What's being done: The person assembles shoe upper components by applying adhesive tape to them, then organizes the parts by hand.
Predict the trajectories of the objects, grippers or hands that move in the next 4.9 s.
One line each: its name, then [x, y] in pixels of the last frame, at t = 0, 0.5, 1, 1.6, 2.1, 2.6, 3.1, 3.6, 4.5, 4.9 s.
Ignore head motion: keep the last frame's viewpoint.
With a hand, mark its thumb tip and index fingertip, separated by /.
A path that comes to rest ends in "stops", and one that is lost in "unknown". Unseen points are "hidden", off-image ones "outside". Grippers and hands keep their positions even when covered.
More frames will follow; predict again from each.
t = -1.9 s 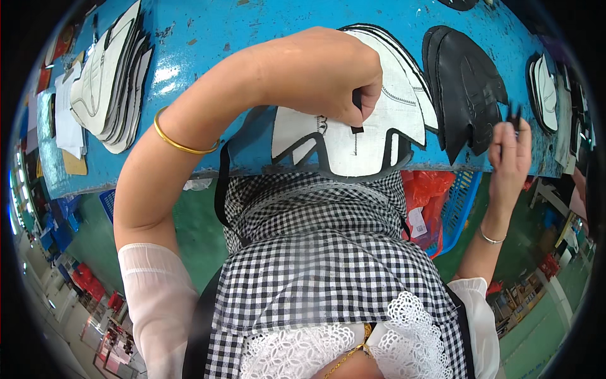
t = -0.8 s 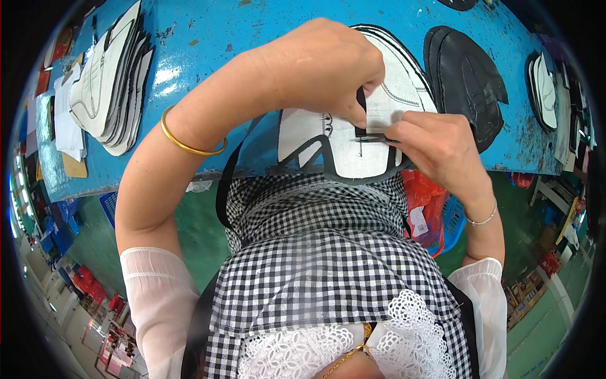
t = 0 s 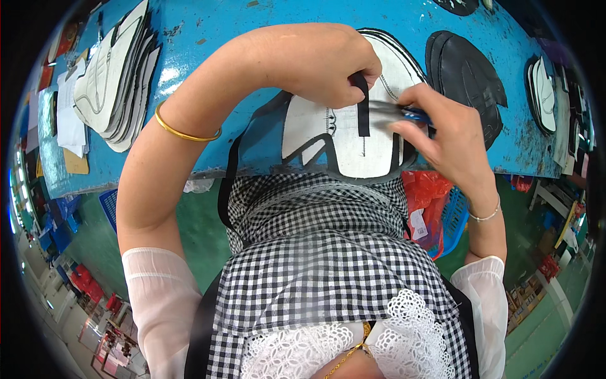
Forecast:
blue thread snips: [402, 112] [404, 113] [365, 100] [395, 102] [529, 132] [407, 124] [390, 110] [380, 88] [488, 105] [518, 115]
long black tape strip: [234, 153] [236, 156] [239, 136] [248, 145] [242, 152] [230, 177] [236, 159] [236, 161] [228, 144] [244, 145]
black and white shoe upper: [355, 116] [355, 116] [355, 116] [370, 112] [456, 76] [456, 76] [456, 76] [456, 76] hidden hidden
black and white shoe upper: hidden hidden hidden hidden [362, 121] [362, 121] [362, 121] [362, 121] [451, 78] [462, 79]
left hand: [350, 88]/[347, 83] [365, 71]/[364, 64] outside [375, 7]/[370, 6] [372, 133]/[368, 124] [362, 114]/[357, 106] [343, 91]/[339, 80] [339, 88]/[336, 80] [350, 19]/[346, 16] [368, 112]/[364, 106]
right hand: [397, 119]/[408, 104] [388, 124]/[399, 108] [366, 116]/[368, 101] [371, 111]/[375, 99] [524, 123]/[518, 108] [413, 127]/[414, 115] [398, 112]/[397, 101] [377, 102]/[386, 79] [488, 97]/[473, 76] [510, 118]/[508, 103]

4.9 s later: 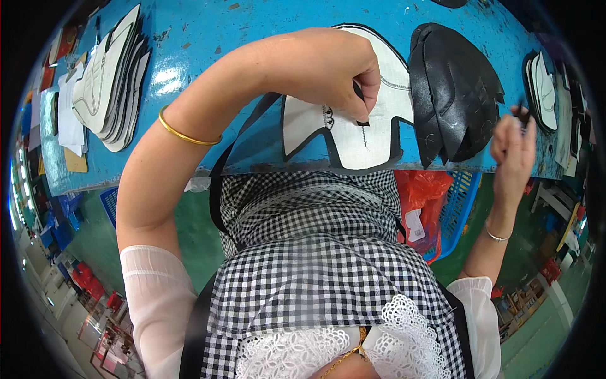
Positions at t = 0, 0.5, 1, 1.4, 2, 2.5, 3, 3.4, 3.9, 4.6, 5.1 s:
blue thread snips: [521, 117] [384, 128] [395, 103] [392, 90] [356, 89] [539, 118] [388, 120] [394, 100] [400, 98] [361, 144] [377, 123]
long black tape strip: [230, 147] [231, 155] [232, 154] [234, 153] [225, 134] [234, 151] [238, 149] [241, 146] [242, 146] [243, 141] [248, 136]
black and white shoe upper: [355, 109] [355, 109] [355, 109] [355, 109] [355, 101] [464, 79] stops
black and white shoe upper: hidden hidden hidden hidden hidden [357, 106] [357, 106] [357, 106] [357, 106] [357, 106] [367, 82]
left hand: [358, 113]/[354, 107] [347, 89]/[341, 75] [342, 79]/[335, 73] [340, 77]/[340, 68] outside [360, 104]/[356, 95] [356, 93]/[350, 78] [349, 78]/[339, 68] [349, 82]/[343, 73] [351, 81]/[353, 68] [301, 25]/[302, 27]
right hand: [512, 120]/[509, 104] [400, 132]/[402, 121] [394, 106]/[406, 93] [382, 97]/[400, 84] [365, 92]/[362, 77] [534, 117]/[529, 102] [402, 126]/[404, 114] [401, 108]/[401, 99] [395, 110]/[405, 90] [378, 147]/[375, 130] [381, 119]/[378, 96]

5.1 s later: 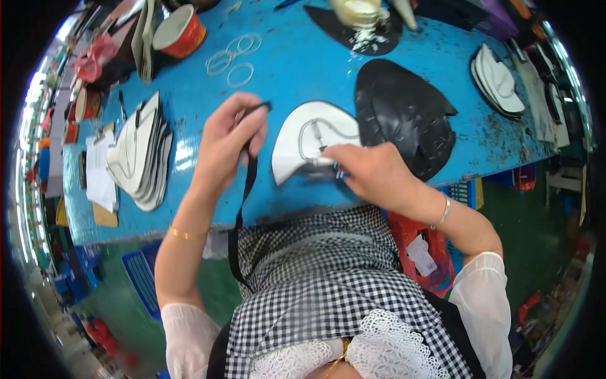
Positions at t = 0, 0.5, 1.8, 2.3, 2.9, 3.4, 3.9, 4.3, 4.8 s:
blue thread snips: [339, 171] [436, 140] [422, 146] [438, 149] stops
black and white shoe upper: [320, 142] [415, 106] [303, 117] [307, 223] [305, 193] [267, 196] [277, 188] [291, 188] [308, 213]
stack of black and white shoe uppers: [404, 120] [404, 120] [309, 125] [307, 209] [304, 195] [277, 194] [286, 187] [294, 184] [308, 208]
left hand: [267, 113]/[269, 114] [357, 222]/[371, 211] [277, 132]/[291, 114] [269, 260]/[284, 197] [271, 232]/[264, 185] [232, 231]/[253, 186] [270, 245]/[282, 195] [264, 231]/[278, 188] [276, 250]/[277, 191]
right hand: [345, 167]/[338, 150] [453, 141]/[439, 120] [410, 196]/[417, 145] [371, 228]/[356, 174] [375, 170]/[357, 144] [355, 217]/[362, 217] [362, 162]/[362, 150] [385, 167]/[344, 107] [366, 205]/[354, 142]

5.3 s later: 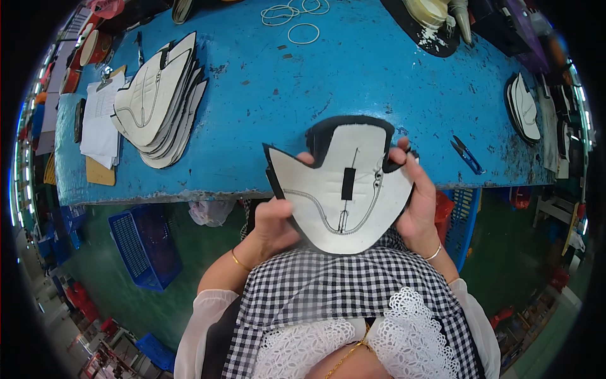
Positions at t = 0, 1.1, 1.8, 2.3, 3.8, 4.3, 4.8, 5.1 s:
black and white shoe upper: [347, 186] [338, 127] stops
stack of black and white shoe uppers: [345, 184] [337, 129] stops
white rubber band: [276, 15] [276, 15] [276, 15] [276, 15] [276, 15] [275, 20] [375, 132] [338, 117]
left hand: [287, 200]/[308, 154] [279, 94]/[281, 75] [326, 166]/[346, 143] [324, 165]/[344, 142] [283, 50]/[288, 39] [279, 31]/[268, 28] [362, 116]/[371, 115] [325, 76]/[357, 57]
right hand: [413, 158]/[403, 142] [394, 120]/[402, 94] [373, 109]/[374, 101] [369, 118]/[372, 107] [400, 196]/[410, 196] [400, 182]/[410, 183] [387, 125]/[394, 89] [336, 196]/[338, 187]

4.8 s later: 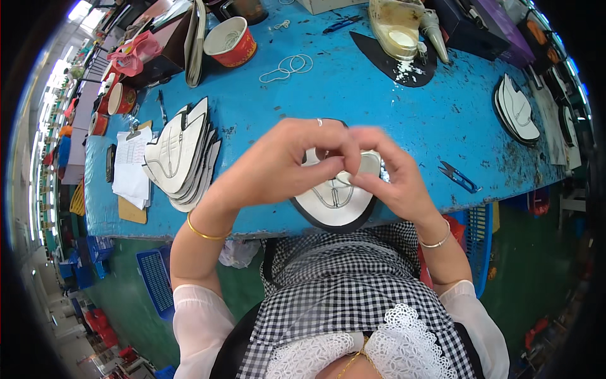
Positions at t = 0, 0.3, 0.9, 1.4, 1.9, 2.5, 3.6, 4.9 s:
black and white shoe upper: [336, 185] [336, 185] [336, 185] [354, 210] [407, 235] [447, 277] hidden hidden
stack of black and white shoe uppers: [336, 182] [336, 182] [336, 182] [358, 199] [408, 249] [447, 278] [440, 254] [437, 253]
white rubber band: [345, 176] [317, 168] [304, 155] [386, 204] hidden hidden hidden hidden
left hand: [337, 164]/[344, 162] [312, 133]/[335, 112] [327, 141]/[306, 102] [334, 199]/[318, 183] [412, 254]/[396, 234] [408, 253]/[418, 246] [401, 243]/[405, 242] [400, 253]/[409, 248]
right hand: [364, 167]/[368, 134] [324, 230]/[324, 223] [312, 194]/[309, 192] [427, 185]/[408, 181] [438, 259]/[459, 227] [453, 286]/[461, 277] [420, 246]/[423, 248] [519, 112]/[520, 110]

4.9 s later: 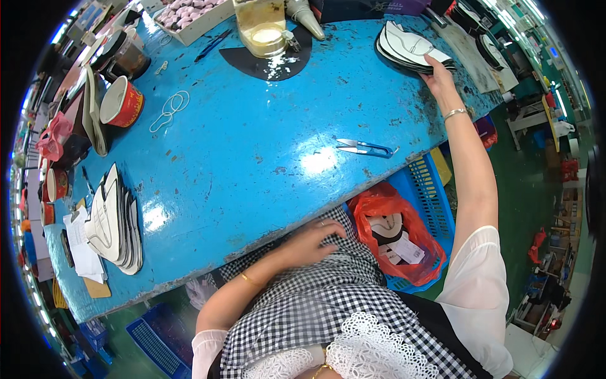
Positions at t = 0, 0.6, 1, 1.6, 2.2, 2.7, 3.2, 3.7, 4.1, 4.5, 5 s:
blue thread snips: [365, 149] [365, 149] [365, 149] [365, 149] [365, 149] [365, 149] [369, 146] [321, 226] [340, 154] [339, 142] [326, 170]
long black tape strip: hidden hidden [211, 303] [211, 303] [286, 275] [234, 282] [213, 223] [251, 247] [169, 252] [167, 245] [194, 246]
stack of white-lined shoe uppers: [412, 49] [274, 164] [253, 195] [268, 177] [268, 179] [268, 179] [268, 179] [268, 179] [259, 188] [239, 203] [239, 203]
left hand: [336, 249]/[344, 240] [249, 214]/[247, 192] [173, 208]/[183, 188] [216, 158]/[201, 132] [280, 274]/[284, 255] [260, 287]/[258, 282] [241, 229]/[236, 224] [278, 256]/[273, 247] [137, 202]/[149, 204] [189, 201]/[189, 194] [254, 213]/[251, 207]
right hand: [424, 54]/[426, 52] [336, 198]/[318, 161] [320, 160]/[285, 171] [318, 233]/[322, 223] [305, 264]/[304, 262] [322, 223]/[321, 218] [355, 148]/[363, 138] [288, 240]/[285, 232] [316, 165]/[326, 158] [338, 154]/[329, 134] [318, 178]/[321, 174]

